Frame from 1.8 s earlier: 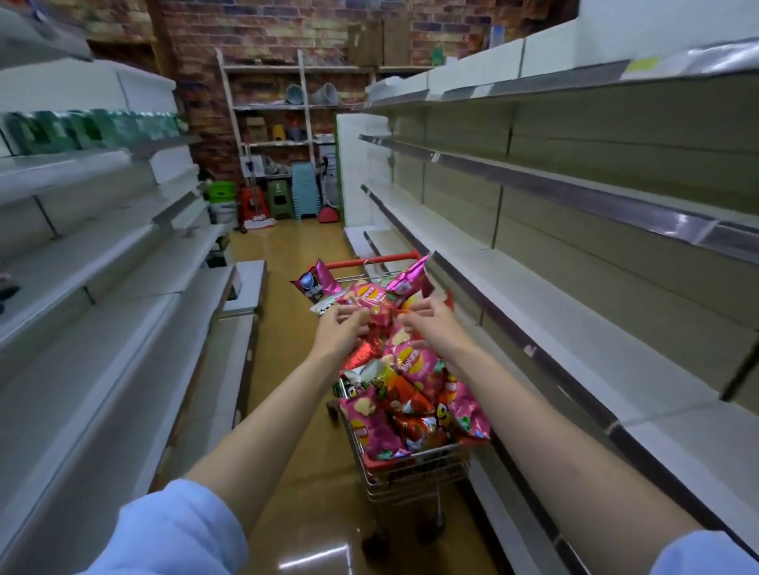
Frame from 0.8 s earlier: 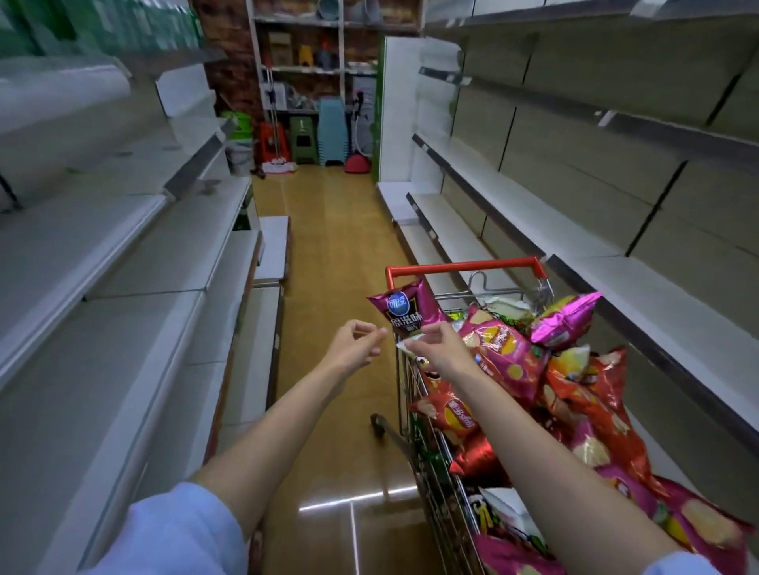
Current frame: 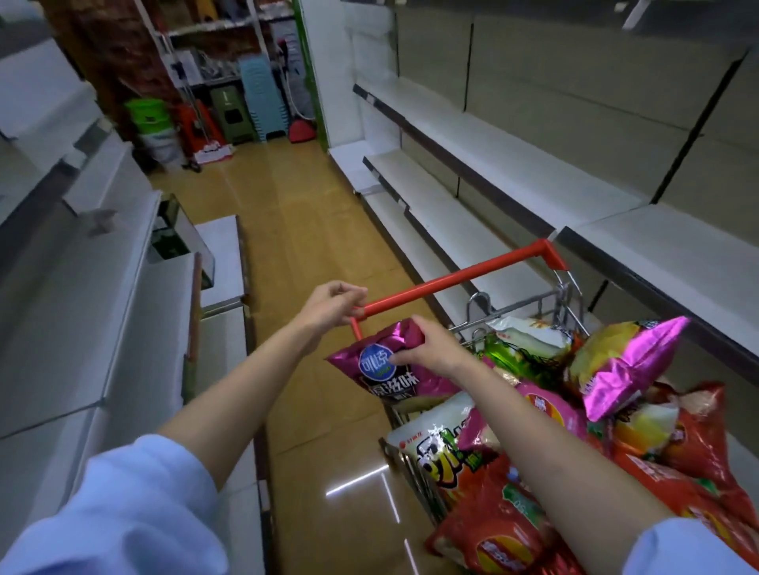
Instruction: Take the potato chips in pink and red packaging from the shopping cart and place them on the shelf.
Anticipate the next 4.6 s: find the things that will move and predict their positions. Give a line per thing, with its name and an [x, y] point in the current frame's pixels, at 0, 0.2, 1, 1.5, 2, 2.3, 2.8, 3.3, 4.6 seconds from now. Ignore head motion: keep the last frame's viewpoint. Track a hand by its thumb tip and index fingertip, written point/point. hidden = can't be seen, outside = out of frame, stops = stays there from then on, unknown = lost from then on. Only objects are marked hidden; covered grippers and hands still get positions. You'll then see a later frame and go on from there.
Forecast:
magenta Copico chip bag: [385, 364] [422, 314] [574, 232] [601, 234] outside hidden hidden hidden hidden
magenta Copico chip bag: [626, 362] [626, 362] [606, 370] [651, 339] outside hidden hidden hidden hidden
left hand: [365, 290]/[365, 296] [376, 230]/[378, 251] [581, 217]/[585, 226] [606, 213]/[612, 230] outside unknown
right hand: [389, 363]/[393, 336] [425, 296]/[436, 279] [619, 309]/[676, 328] [697, 317]/[707, 309] outside unknown

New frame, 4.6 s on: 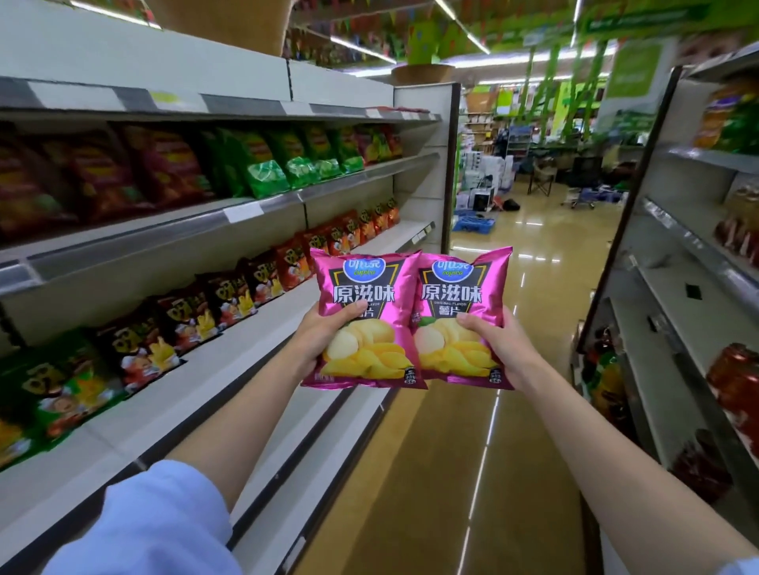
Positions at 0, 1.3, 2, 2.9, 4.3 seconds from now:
magenta Copico chip bag: [365, 320] [402, 175] [403, 150] [363, 150] [378, 146]
magenta Copico chip bag: [460, 318] [442, 175] [433, 152] [385, 146] [392, 143]
left hand: [370, 304]/[363, 295] [408, 164]/[404, 164] [410, 136]/[405, 146] [372, 141]/[351, 152] [380, 145]/[368, 140]
right hand: [454, 317]/[467, 307] [439, 171]/[443, 169] [434, 147]/[431, 148] [391, 137]/[379, 138] [390, 138]/[387, 141]

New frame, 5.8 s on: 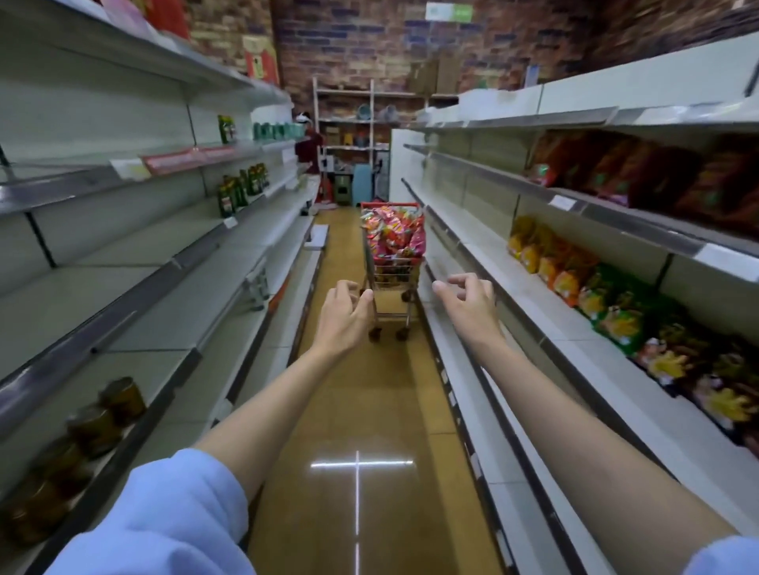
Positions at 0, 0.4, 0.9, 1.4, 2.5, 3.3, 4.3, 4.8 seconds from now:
pink Lay's chip bag: hidden hidden [397, 229] [397, 229] [397, 229] [397, 226] [389, 202] [390, 198]
left hand: [368, 289]/[358, 287] [381, 250]/[369, 245] [395, 221]/[384, 220] [381, 201]/[373, 202] [394, 205]/[387, 205] [396, 221]/[393, 223] [389, 197]/[390, 207] [391, 193]/[392, 203]
right hand: [435, 280]/[444, 280] [411, 237]/[420, 239] [417, 215]/[422, 217] [397, 200]/[402, 200] [400, 202]/[406, 202] [397, 225]/[403, 224] [402, 217]/[411, 217] [408, 215]/[417, 213]

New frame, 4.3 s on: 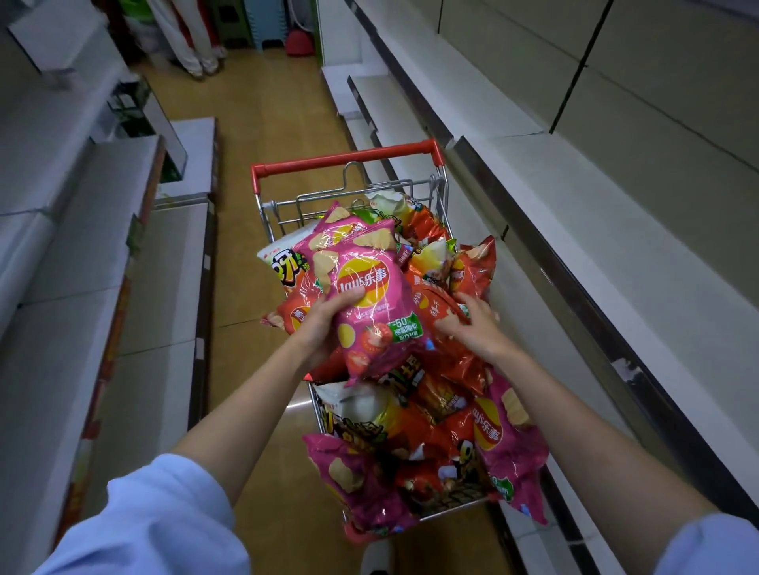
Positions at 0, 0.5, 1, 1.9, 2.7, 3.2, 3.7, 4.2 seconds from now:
pink Lay's chip bag: [370, 303] [377, 286] [566, 309] outside hidden hidden hidden hidden
red Lay's chip bag: [436, 318] [464, 308] [635, 346] outside hidden hidden hidden hidden
left hand: [374, 300]/[371, 288] [383, 276]/[380, 278] [590, 304]/[561, 300] outside unknown
right hand: [432, 320]/[456, 292] [461, 316]/[492, 290] [646, 346]/[606, 320] outside unknown

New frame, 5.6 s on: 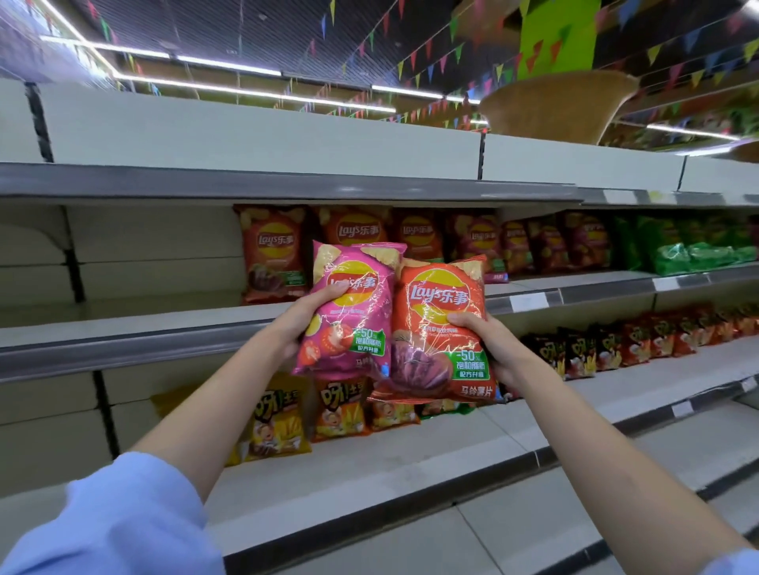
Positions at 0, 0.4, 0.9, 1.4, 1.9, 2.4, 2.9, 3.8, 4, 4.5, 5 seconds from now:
pink Lay's chip bag: [350, 311] [369, 281] [387, 263] [443, 266] [510, 262] [546, 257] [538, 254] [537, 244] [537, 244] hidden hidden
red Lay's chip bag: [436, 330] [450, 275] [437, 253] [440, 255] [440, 255] [440, 255] [440, 255] [440, 255] [440, 255] [440, 255] hidden
left hand: [354, 291]/[357, 303] [372, 255]/[371, 268] [389, 239]/[382, 252] [449, 244]/[438, 255] [515, 239]/[489, 252] [542, 243]/[527, 250] [534, 252]/[525, 246] [523, 245]/[525, 244] [495, 250]/[500, 248] [371, 312]/[373, 309] outside
right hand: [442, 321]/[444, 313] [454, 258]/[451, 268] [434, 237]/[435, 242] [460, 251]/[460, 257] [525, 233]/[505, 249] [549, 242]/[545, 249] [538, 232]/[532, 236] [545, 243]/[543, 245] [520, 255]/[528, 252] [418, 308]/[427, 300] [126, 546]/[129, 534]

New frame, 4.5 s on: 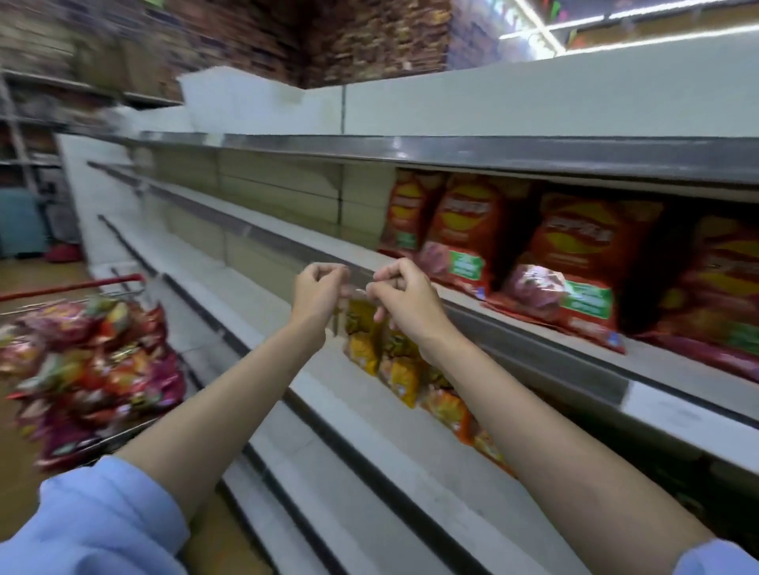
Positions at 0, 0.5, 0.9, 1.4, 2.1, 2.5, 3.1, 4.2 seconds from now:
white and orange potato snack bag: hidden hidden hidden [61, 355] [66, 377] [79, 346] [93, 327] [98, 335]
pink Lay's chip bag: [164, 377] [164, 377] [164, 377] [164, 377] [164, 377] [164, 377] [164, 377] [184, 362]
left hand: [339, 272]/[346, 271] [128, 310]/[132, 309] [27, 340]/[34, 339] [24, 345]/[31, 345] [30, 349]/[31, 352] [60, 336]/[52, 345] [97, 325]/[99, 329] [103, 326]/[108, 341]
right hand: [368, 287]/[375, 282] [159, 300]/[165, 299] [92, 330]/[99, 332] [82, 337]/[93, 336] [52, 392]/[81, 366] [83, 344]/[96, 341] [146, 321]/[169, 325] [174, 353]/[202, 353]

